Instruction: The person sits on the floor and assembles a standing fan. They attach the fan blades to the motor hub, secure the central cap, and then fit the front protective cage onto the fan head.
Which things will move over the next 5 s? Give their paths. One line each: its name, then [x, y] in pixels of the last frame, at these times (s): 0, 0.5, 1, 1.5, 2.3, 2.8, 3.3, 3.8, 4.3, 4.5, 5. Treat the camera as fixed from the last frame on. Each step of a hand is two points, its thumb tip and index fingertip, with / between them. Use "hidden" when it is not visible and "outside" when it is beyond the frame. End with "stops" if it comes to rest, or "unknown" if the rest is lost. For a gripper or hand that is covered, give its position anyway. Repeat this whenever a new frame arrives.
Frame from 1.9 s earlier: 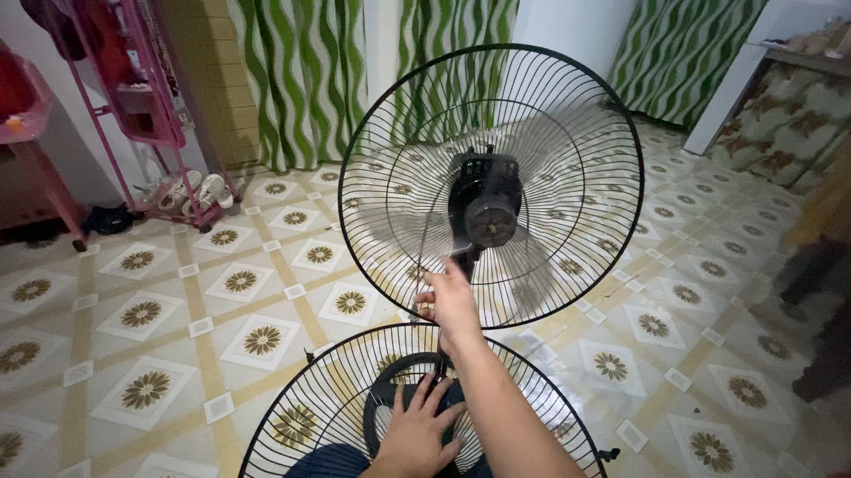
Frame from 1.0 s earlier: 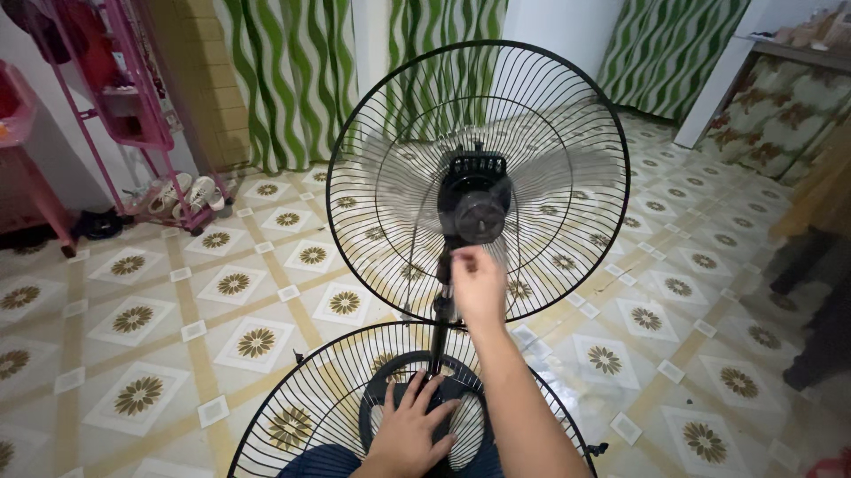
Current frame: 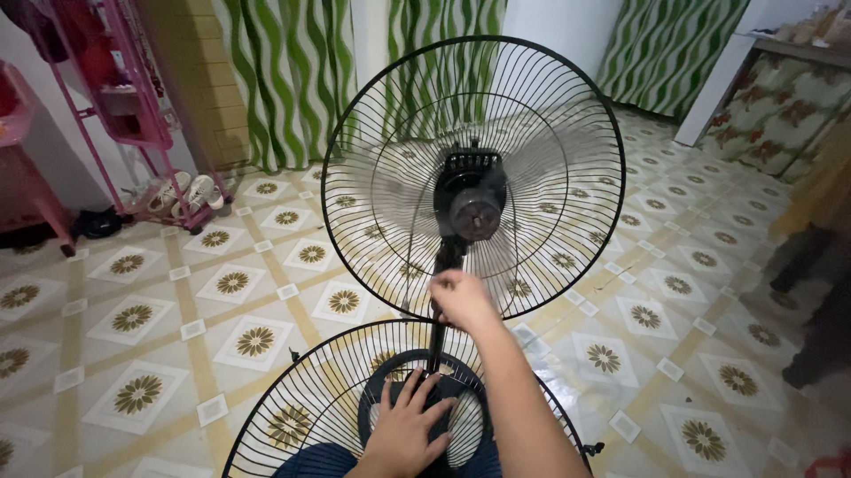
right hand: [431, 287]/[431, 285] [445, 277]/[461, 263] [487, 243]/[525, 204] [472, 249]/[486, 230] [486, 247]/[523, 210] [469, 255]/[476, 249] [450, 270]/[471, 256] [454, 241]/[476, 196] [453, 235]/[486, 205] [448, 242]/[459, 195] [451, 241]/[461, 197]

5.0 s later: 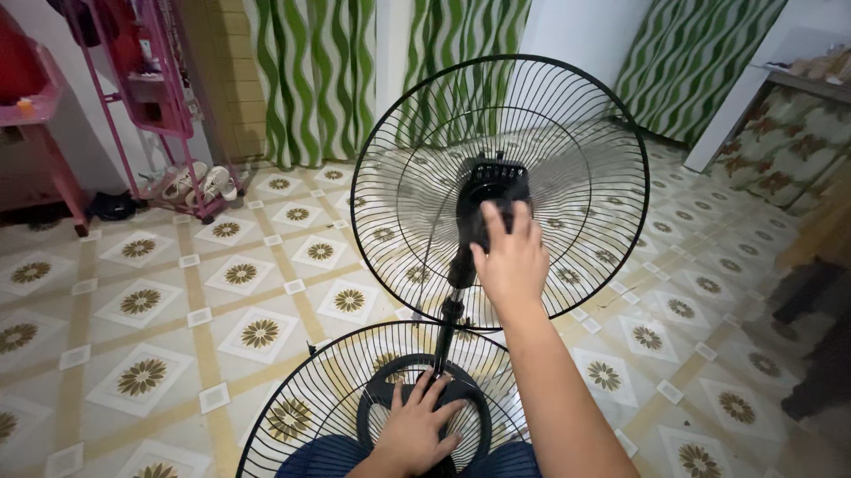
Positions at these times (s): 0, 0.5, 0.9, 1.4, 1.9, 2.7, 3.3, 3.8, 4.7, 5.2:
right hand: [475, 246]/[489, 204] [476, 256]/[478, 209] [477, 243]/[495, 203] [472, 249]/[476, 214] [471, 252]/[473, 211] [473, 242]/[503, 205] [474, 249]/[477, 214] [474, 246]/[482, 204] [473, 244]/[498, 204] [475, 247]/[511, 211]

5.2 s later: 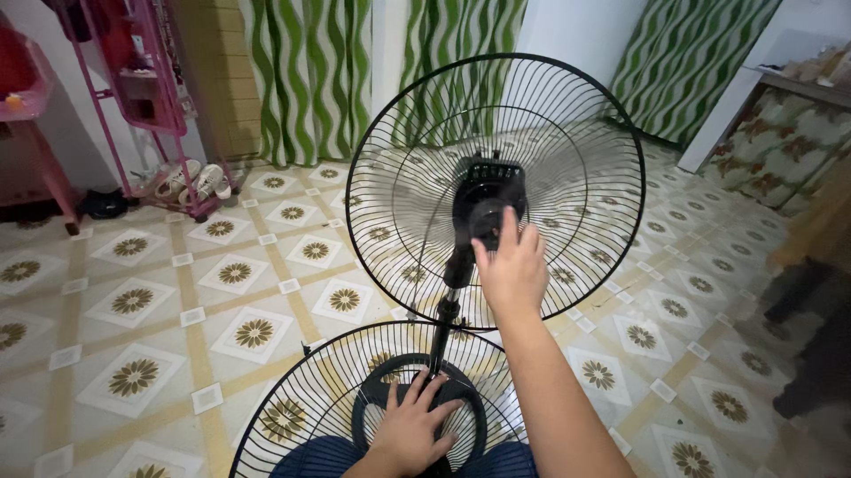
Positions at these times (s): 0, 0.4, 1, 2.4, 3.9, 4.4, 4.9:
right hand: [474, 247]/[510, 211] [475, 249]/[502, 208] [479, 238]/[521, 223] [488, 230]/[524, 217] [474, 241]/[504, 209] [475, 247]/[489, 210] [471, 250]/[483, 212]

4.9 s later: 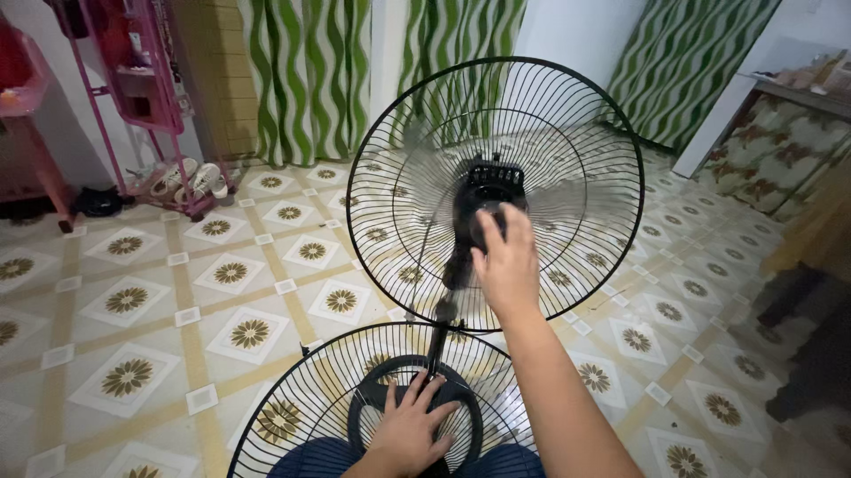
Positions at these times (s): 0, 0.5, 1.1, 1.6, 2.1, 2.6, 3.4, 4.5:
right hand: [471, 252]/[484, 214] [475, 249]/[484, 211] [483, 238]/[512, 215] [487, 238]/[519, 222] [477, 235]/[514, 214] [476, 240]/[500, 203] [487, 234]/[521, 222] [477, 248]/[488, 207]

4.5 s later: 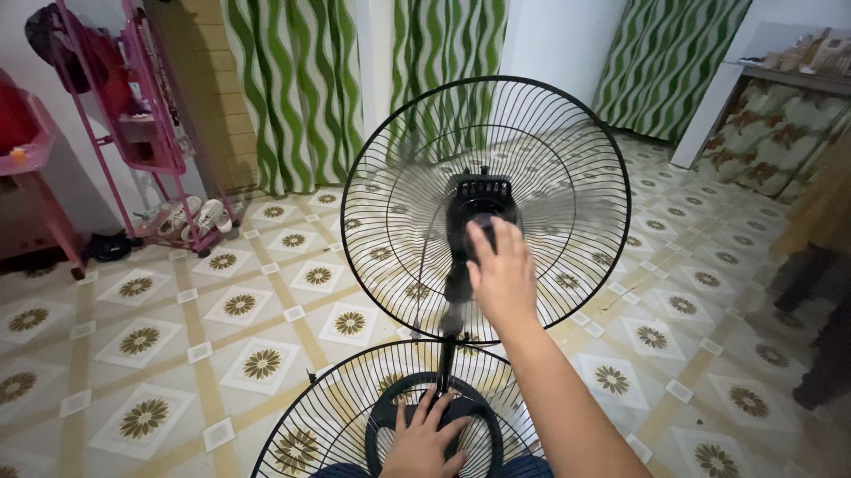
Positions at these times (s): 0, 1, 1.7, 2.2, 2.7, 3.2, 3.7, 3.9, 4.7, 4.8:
right hand: [467, 265]/[474, 225] [473, 265]/[481, 223] [477, 251]/[507, 240] [478, 257]/[501, 225] [468, 262]/[482, 224] [469, 268]/[471, 228] [472, 269]/[473, 230] [473, 258]/[506, 239] [471, 264]/[492, 219] [472, 265]/[511, 240]

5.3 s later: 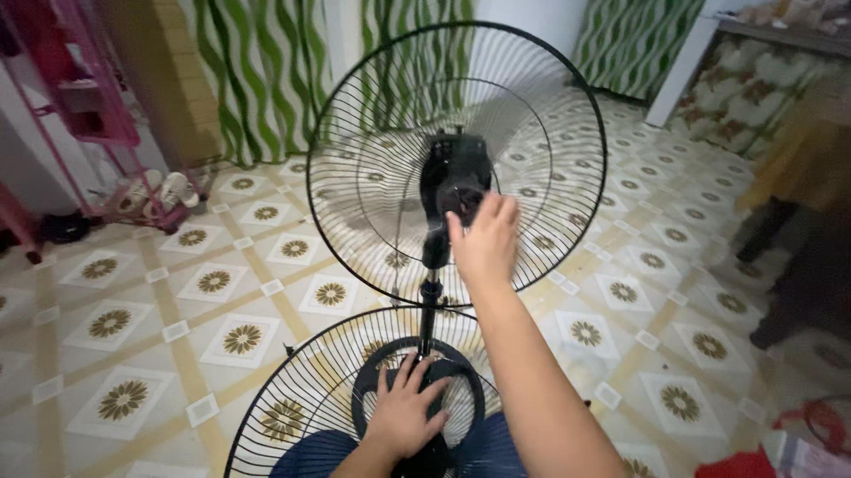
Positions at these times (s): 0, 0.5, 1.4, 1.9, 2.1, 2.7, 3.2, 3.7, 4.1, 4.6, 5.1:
translucent fan blades with black hub cap: [461, 199] [462, 202] [462, 198] [446, 200] [457, 207] [503, 262] [471, 239] [471, 256] [450, 239] [450, 224] [473, 182]
black wire front fan cage: [410, 424] [405, 446] [397, 468] [414, 452] [442, 434] [412, 427] [415, 473] outside outside [407, 447] [427, 424]
left hand: [448, 417]/[447, 380] [447, 416]/[445, 378] [438, 432]/[436, 387] [472, 412]/[462, 365] [495, 311]/[486, 281] [435, 418]/[447, 389] [460, 456]/[471, 420] outside/[438, 443] [429, 458]/[433, 425] [436, 436]/[442, 408] [413, 339]/[406, 320]
right hand: [451, 217]/[487, 198] [439, 225]/[468, 185] [427, 219]/[473, 186] [417, 218]/[458, 188] [427, 219]/[473, 203] [470, 240]/[505, 233] [471, 239]/[504, 231] [451, 270]/[490, 248] [430, 261]/[446, 226] [434, 244]/[449, 213] [435, 312]/[433, 295]

